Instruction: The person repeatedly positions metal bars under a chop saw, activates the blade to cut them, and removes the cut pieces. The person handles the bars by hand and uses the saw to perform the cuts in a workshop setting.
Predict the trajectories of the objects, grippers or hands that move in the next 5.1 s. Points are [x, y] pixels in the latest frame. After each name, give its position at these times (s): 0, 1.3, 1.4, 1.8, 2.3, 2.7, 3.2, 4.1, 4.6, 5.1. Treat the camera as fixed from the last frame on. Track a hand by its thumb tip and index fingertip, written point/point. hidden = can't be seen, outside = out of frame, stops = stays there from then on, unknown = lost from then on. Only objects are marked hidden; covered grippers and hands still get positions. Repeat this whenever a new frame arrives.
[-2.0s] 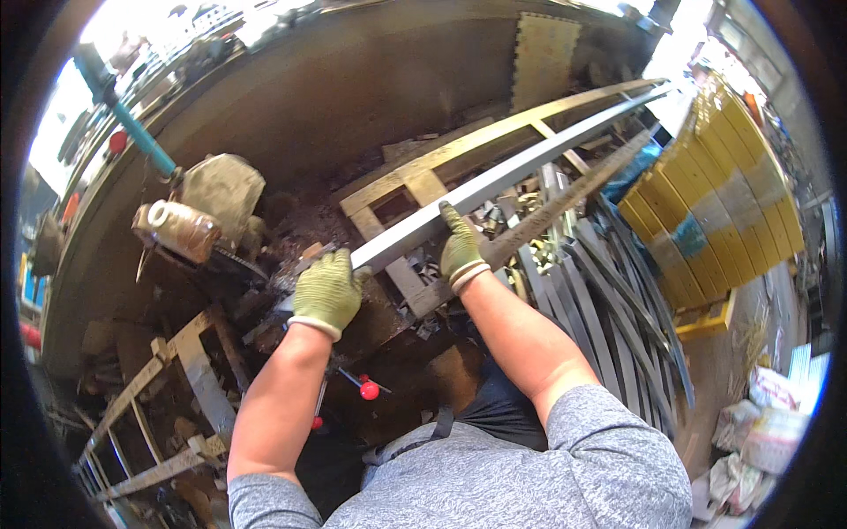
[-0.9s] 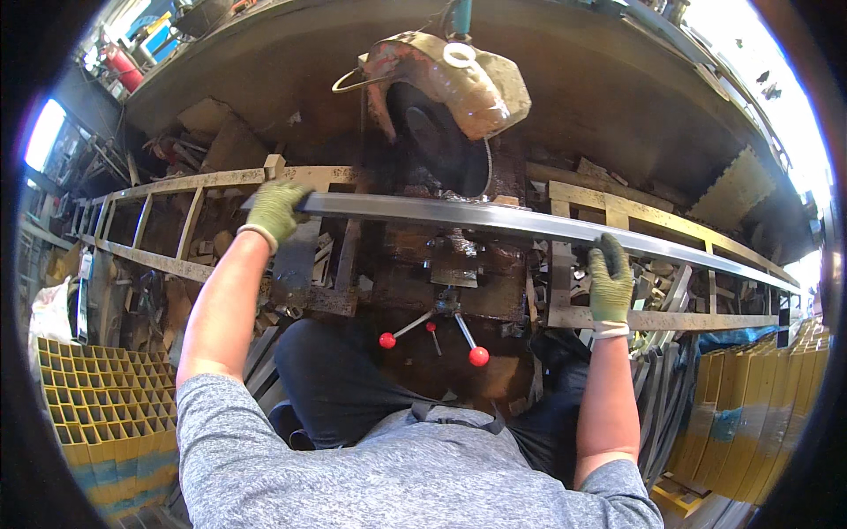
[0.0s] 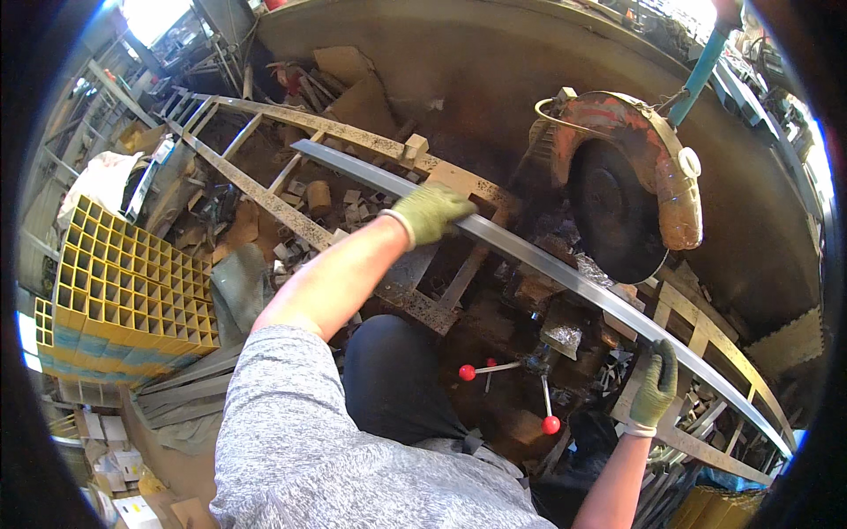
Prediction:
long square metal tube: [569, 276] [531, 254] [533, 254] [511, 244] [564, 282] [575, 283] stops
vise handle with red ball knobs: [533, 368] [533, 368] [533, 368] [533, 368] [533, 368] [533, 368] [536, 365] [518, 356] [531, 368] [523, 366]
left hand: [450, 224]/[467, 210] [473, 238]/[494, 220] [461, 231]/[482, 215] [395, 198]/[416, 180] [378, 192]/[403, 172] [487, 249]/[501, 223] [491, 243]/[507, 222] [502, 361]/[500, 371] [515, 383]/[505, 351] [515, 234]/[513, 218]
right hand: [656, 359]/[663, 343] [640, 359]/[646, 343] [640, 364]/[645, 348] [642, 363]/[648, 346] [634, 367]/[642, 348] [570, 383]/[588, 358] [527, 401]/[534, 396] [480, 392]/[525, 375] [534, 407]/[542, 390] unknown

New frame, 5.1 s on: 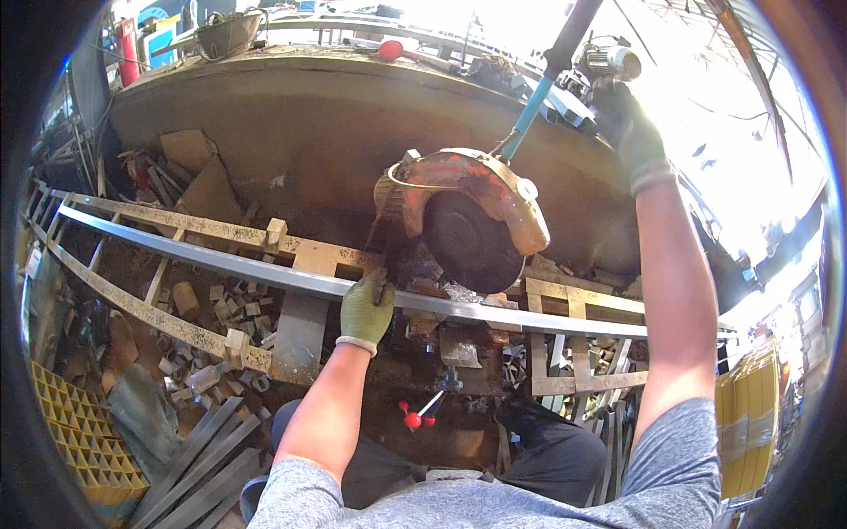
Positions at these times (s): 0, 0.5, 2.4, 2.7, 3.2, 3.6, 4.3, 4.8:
chop saw head with blue lever: [470, 209] [472, 211] [503, 244] [509, 242] [500, 241] [502, 246] [500, 250] [506, 259]
right hand: [617, 86]/[602, 79] [558, 40]/[576, 17] [700, 94]/[685, 112] [694, 101]/[681, 116] [703, 103]/[698, 113] [697, 121]/[698, 127] [710, 182]/[705, 169] [737, 232]/[725, 218]

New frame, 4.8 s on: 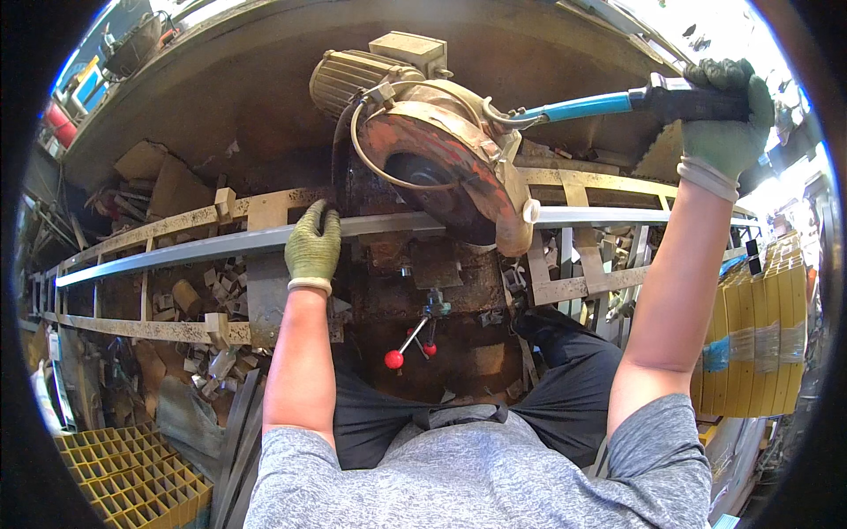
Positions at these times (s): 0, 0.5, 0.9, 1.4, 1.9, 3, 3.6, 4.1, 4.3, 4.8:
long square metal tube: [417, 221] [418, 221] [415, 221] [417, 221] [417, 221] [427, 221] [604, 219] stops
cut length of square metal tube: hidden hidden hidden hidden hidden hidden [221, 255] [221, 255] [221, 255] [240, 245]
chop saw head with blue lever: [441, 152] [443, 153] [441, 154] [440, 153] [433, 156] [397, 102] stops
left hand: [333, 212]/[322, 202] [330, 212]/[320, 202] [329, 214]/[319, 205] [329, 212]/[319, 203] [334, 211]/[324, 204] [351, 223]/[341, 211] [422, 328]/[406, 329] [466, 338]/[472, 343] [471, 337]/[488, 345] [333, 225]/[341, 235]
right hand: [761, 92]/[741, 69] [763, 102]/[744, 78] [766, 108]/[740, 82] [764, 113]/[743, 93] [763, 120]/[741, 94] [525, 56]/[519, 37] [416, 332]/[416, 328] [428, 373]/[431, 351] [474, 349]/[462, 330] [474, 346]/[465, 328]

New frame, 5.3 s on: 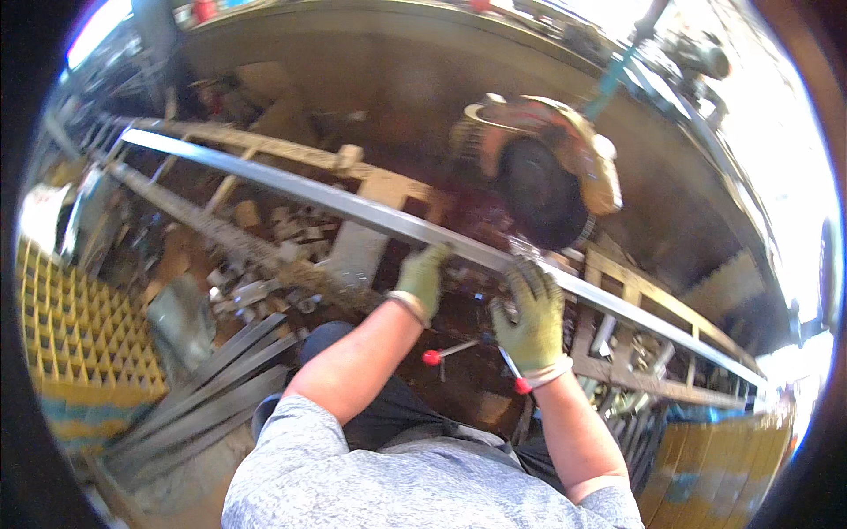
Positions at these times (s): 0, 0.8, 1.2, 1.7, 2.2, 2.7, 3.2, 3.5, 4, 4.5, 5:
cut length of square metal tube: [318, 194] [351, 250] [331, 302] [280, 400] [206, 464] [182, 430] [183, 416] [197, 394] hidden hidden hidden
left hand: [446, 246]/[451, 246] [268, 218]/[289, 209] [195, 320]/[220, 262] [234, 452]/[223, 385] [239, 446]/[227, 413] [182, 408]/[185, 406] [199, 385]/[212, 381] [193, 374]/[202, 369] [238, 318]/[235, 301] [578, 327]/[591, 300] [598, 304]/[592, 294]
right hand: [503, 307]/[509, 271] [506, 305]/[508, 269] [488, 310]/[498, 277] [476, 322]/[479, 284] [459, 298]/[439, 274] [323, 359]/[290, 340] [264, 374]/[240, 356] [291, 364]/[271, 340] [549, 318]/[557, 300] [616, 307]/[603, 301] [627, 326]/[619, 316]

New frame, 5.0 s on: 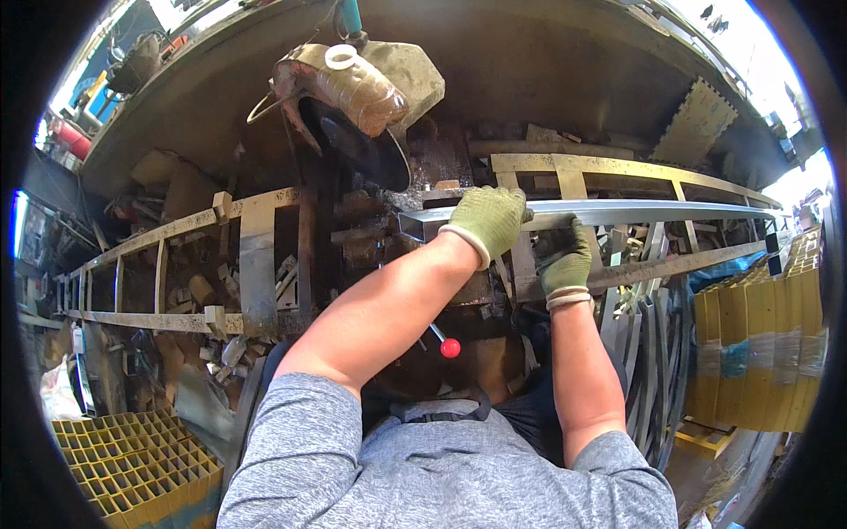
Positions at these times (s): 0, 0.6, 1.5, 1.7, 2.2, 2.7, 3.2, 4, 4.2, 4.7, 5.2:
long square metal tube: [602, 210] [557, 231] [437, 211] [399, 215] [356, 220] [326, 226] [325, 224] [412, 214] [411, 213] [411, 214] [320, 223]
vise handle with red ball knobs: [434, 329] [434, 329] [434, 329] [434, 329] [434, 329] [434, 329] [434, 329] [411, 311] [424, 305] [412, 310] [431, 299]
left hand: [519, 215]/[510, 205] [418, 266]/[426, 231] [259, 265]/[250, 237] [290, 239]/[299, 219] [308, 253]/[306, 221] [246, 256]/[242, 225] [238, 256]/[249, 226] [307, 240]/[309, 214] [308, 238]/[309, 214] [303, 241]/[306, 214] [406, 330]/[398, 332]
right hand: [578, 221]/[564, 213] [505, 243]/[492, 245] [460, 264]/[456, 247] [467, 268]/[464, 252] [466, 265]/[461, 250] [467, 272]/[462, 258] [465, 274]/[456, 261] [438, 344]/[435, 307] [459, 340]/[462, 324] [365, 335]/[355, 336] [425, 339]/[436, 312]

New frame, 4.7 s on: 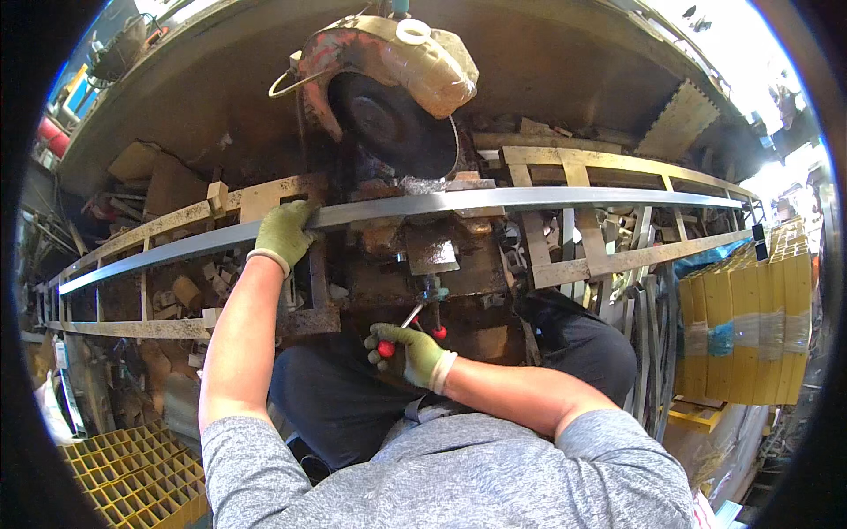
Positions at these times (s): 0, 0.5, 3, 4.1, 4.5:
long square metal tube: [423, 204] [331, 214] [406, 205] [405, 206] [413, 206]
chop saw head with blue lever: [390, 86] [390, 86] [418, 120] stops
vise handle with red ball knobs: [426, 302] [441, 290] [425, 303] stops
left hand: [310, 233]/[312, 205] [427, 322]/[414, 324] [329, 207]/[317, 195] [326, 207]/[316, 197] [322, 206]/[312, 197]
right hand: [383, 330]/[371, 331] [435, 331]/[443, 303] unknown

